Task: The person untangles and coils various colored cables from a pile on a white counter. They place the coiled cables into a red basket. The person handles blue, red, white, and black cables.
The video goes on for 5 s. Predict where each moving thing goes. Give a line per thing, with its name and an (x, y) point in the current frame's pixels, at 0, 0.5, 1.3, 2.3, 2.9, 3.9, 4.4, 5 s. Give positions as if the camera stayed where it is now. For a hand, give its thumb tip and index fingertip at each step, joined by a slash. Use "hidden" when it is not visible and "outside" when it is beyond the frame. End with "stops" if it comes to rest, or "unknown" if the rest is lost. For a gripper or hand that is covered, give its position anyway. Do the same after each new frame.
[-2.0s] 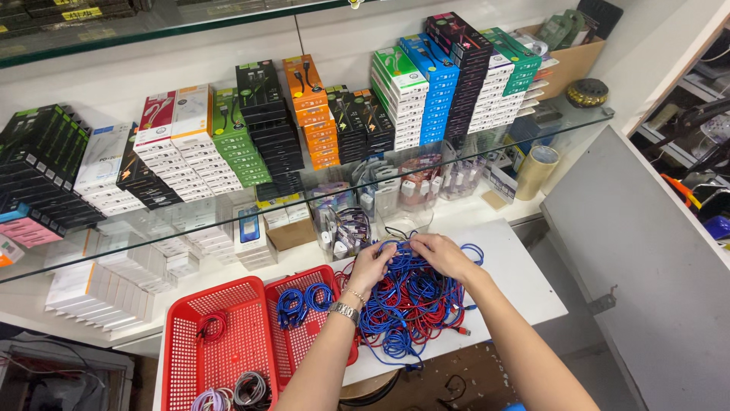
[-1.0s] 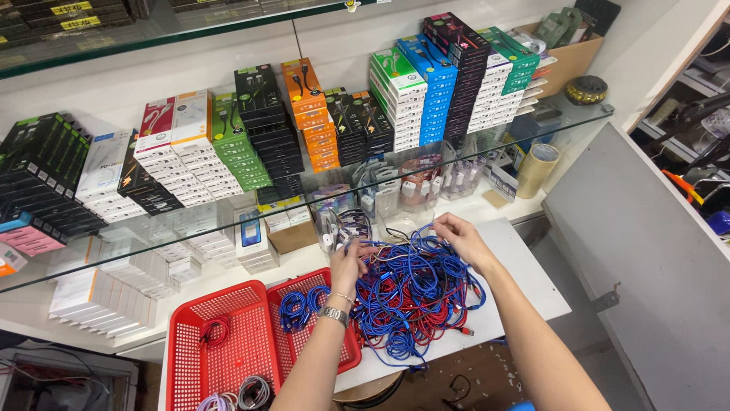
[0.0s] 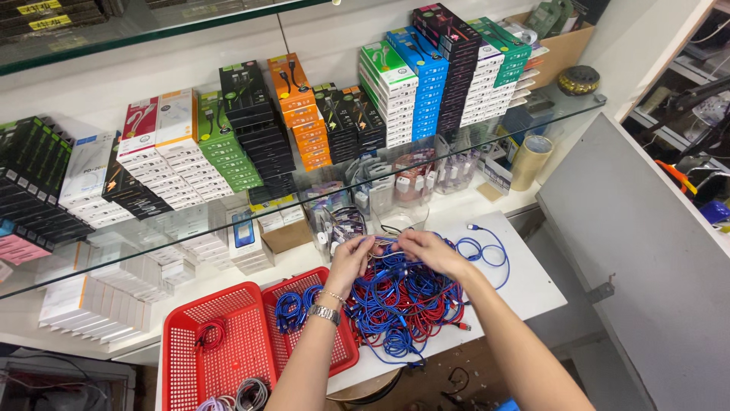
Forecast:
blue braided cable: (389, 241) (366, 253) (382, 242) (369, 254) (372, 243) (387, 250) (390, 261) (384, 261)
left hand: (371, 237)/(380, 244) (349, 224)/(363, 227) (372, 222)/(382, 223) (391, 257)/(386, 268) (368, 227)/(374, 223) (376, 230)/(383, 232) (391, 256)/(393, 277) (380, 243)/(388, 246)
right hand: (400, 245)/(395, 248) (382, 270)/(380, 276) (394, 277)/(389, 276) (411, 271)/(407, 265) (398, 284)/(391, 290) (410, 270)/(404, 271) (410, 253)/(407, 254) (397, 256)/(390, 247)

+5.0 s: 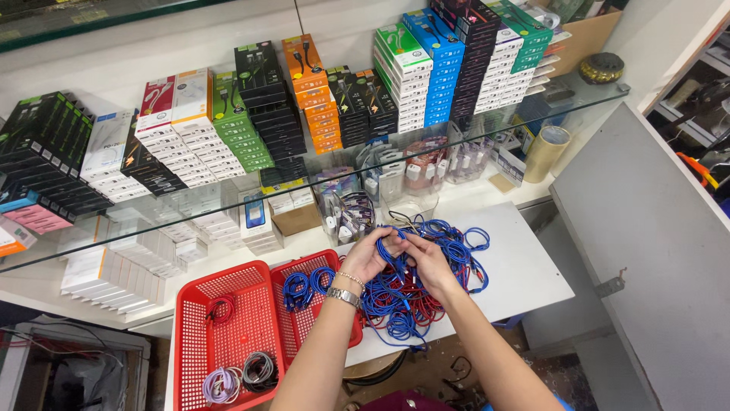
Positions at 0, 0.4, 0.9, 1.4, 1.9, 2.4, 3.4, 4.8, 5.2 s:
blue braided cable: (390, 248) (403, 240) (412, 244) (407, 245) (390, 239) (384, 241) (374, 252) (316, 284) (303, 315)
left hand: (387, 229)/(394, 232) (390, 238)/(393, 241) (402, 245)/(405, 249) (402, 246)/(397, 252) (386, 240)/(380, 241) (376, 240)/(370, 241) (370, 256)/(366, 249) (320, 291)/(313, 288) (371, 259)/(371, 256)
right hand: (403, 243)/(396, 234) (430, 239)/(425, 230) (429, 245)/(419, 243) (410, 262)/(405, 252) (388, 276)/(392, 256) (428, 256)/(421, 244) (385, 259)/(380, 253) (326, 291)/(326, 282) (391, 255)/(390, 246)

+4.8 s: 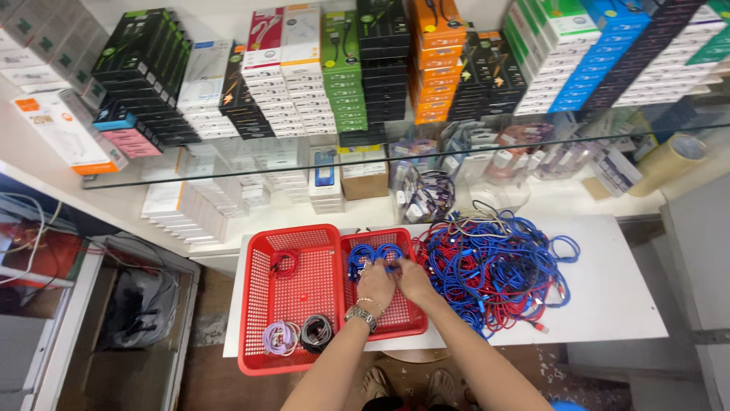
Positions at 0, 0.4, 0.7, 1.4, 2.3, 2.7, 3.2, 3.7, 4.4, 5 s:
blue braided cable: (391, 268) (373, 296) stops
off-white braided cable: hidden (472, 226) (492, 228) (504, 260) (469, 270) (473, 283) (510, 267) (600, 252) (547, 226) (537, 231)
left hand: (389, 274)/(381, 267) (454, 254)/(453, 250) (471, 256)/(470, 250) (502, 224)/(515, 226) (451, 251)/(453, 245) (479, 287)/(494, 279) (500, 242)/(494, 208) (522, 253)/(531, 258) (489, 229)/(495, 241) (516, 217)/(529, 222)
right hand: (394, 273)/(394, 263) (476, 254)/(475, 244) (503, 239)/(501, 229) (537, 263)/(524, 256) (451, 326)/(454, 338) (493, 239)/(474, 243) (539, 242)/(513, 245) (660, 224)/(655, 236) (583, 230)/(571, 228) (546, 235)/(532, 235)

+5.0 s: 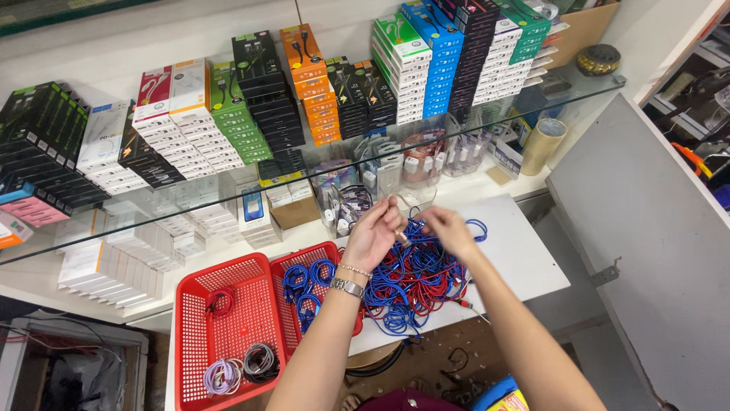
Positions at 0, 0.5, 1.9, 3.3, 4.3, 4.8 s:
off-white braided cable: (411, 212) (420, 233) (371, 241) (391, 241) (383, 250) (388, 241)
left hand: (383, 202)/(393, 204) (408, 240)/(411, 255) (368, 214)/(365, 219) (386, 256)/(380, 270) (375, 237)/(376, 249) (381, 242)/(383, 244)
right hand: (423, 215)/(415, 218) (430, 231)/(427, 232) (385, 254)/(383, 259) (423, 216)/(426, 216) (389, 236)/(382, 234) (394, 232)/(388, 222)

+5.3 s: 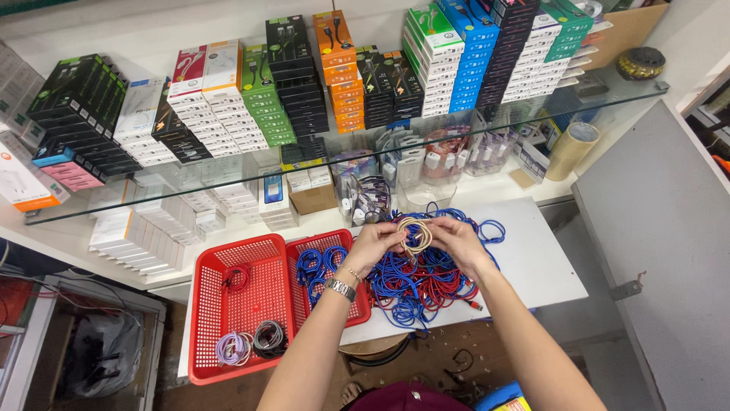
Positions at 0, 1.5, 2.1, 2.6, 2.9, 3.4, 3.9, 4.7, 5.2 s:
off-white braided cable: (414, 235) (410, 215) (429, 226) (385, 235) (337, 254) (244, 307) (220, 343) (223, 348) (223, 348)
left hand: (405, 234)/(409, 234) (402, 214)/(405, 217) (421, 241)/(423, 230) (384, 239)/(379, 238) (337, 255)/(332, 255) (246, 307)/(237, 312) (212, 347)/(213, 349) (265, 280)/(265, 276) (372, 249)/(372, 249)
right hand: (429, 227)/(423, 224) (420, 239)/(422, 230) (424, 227)/(416, 213) (396, 239)/(393, 234) (348, 254)/(349, 253) (261, 299)/(264, 301) (234, 333)/(237, 334) (269, 269)/(271, 263) (399, 253)/(406, 240)

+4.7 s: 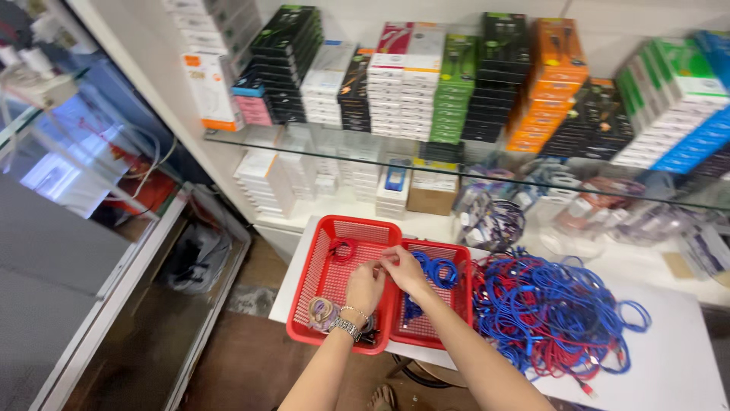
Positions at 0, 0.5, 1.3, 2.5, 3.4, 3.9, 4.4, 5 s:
black cable: (593, 274) (593, 274) (544, 278) (534, 293) (519, 280) (522, 297) (520, 267) (653, 361)
left hand: (382, 271)/(381, 266) (500, 288)/(497, 286) (548, 246)/(562, 246) (524, 255)/(530, 256) (419, 212)/(428, 219) (525, 276)/(533, 288) (431, 217)/(443, 223) (551, 283)/(551, 301)
right hand: (382, 259)/(384, 254) (519, 301)/(532, 292) (563, 296)/(556, 305) (562, 300)/(536, 293) (651, 321)/(635, 325) (535, 318)/(524, 309) (661, 326)/(656, 337) (559, 295)/(584, 258)

